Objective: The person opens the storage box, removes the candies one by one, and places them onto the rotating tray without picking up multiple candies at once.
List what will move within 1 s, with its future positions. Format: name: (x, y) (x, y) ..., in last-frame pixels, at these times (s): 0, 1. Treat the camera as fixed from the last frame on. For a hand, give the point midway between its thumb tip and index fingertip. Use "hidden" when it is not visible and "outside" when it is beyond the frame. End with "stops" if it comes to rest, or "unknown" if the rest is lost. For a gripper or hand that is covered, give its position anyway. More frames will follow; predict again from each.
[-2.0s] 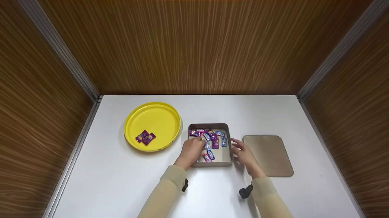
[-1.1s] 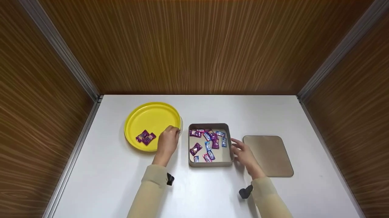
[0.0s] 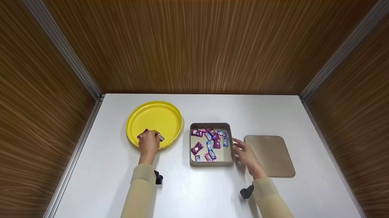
left hand: (161, 133) (184, 134)

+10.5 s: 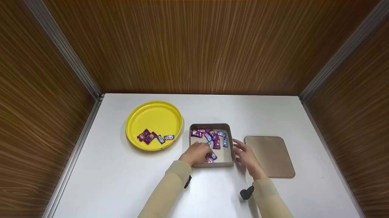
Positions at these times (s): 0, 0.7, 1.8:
left hand: (213, 157) (212, 156) (202, 142)

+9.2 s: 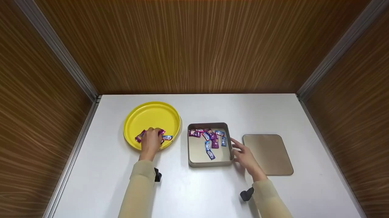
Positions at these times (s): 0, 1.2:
left hand: (165, 131) (172, 128)

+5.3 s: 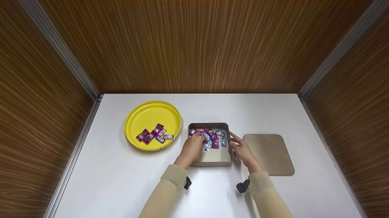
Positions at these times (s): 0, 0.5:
left hand: (209, 140) (201, 133)

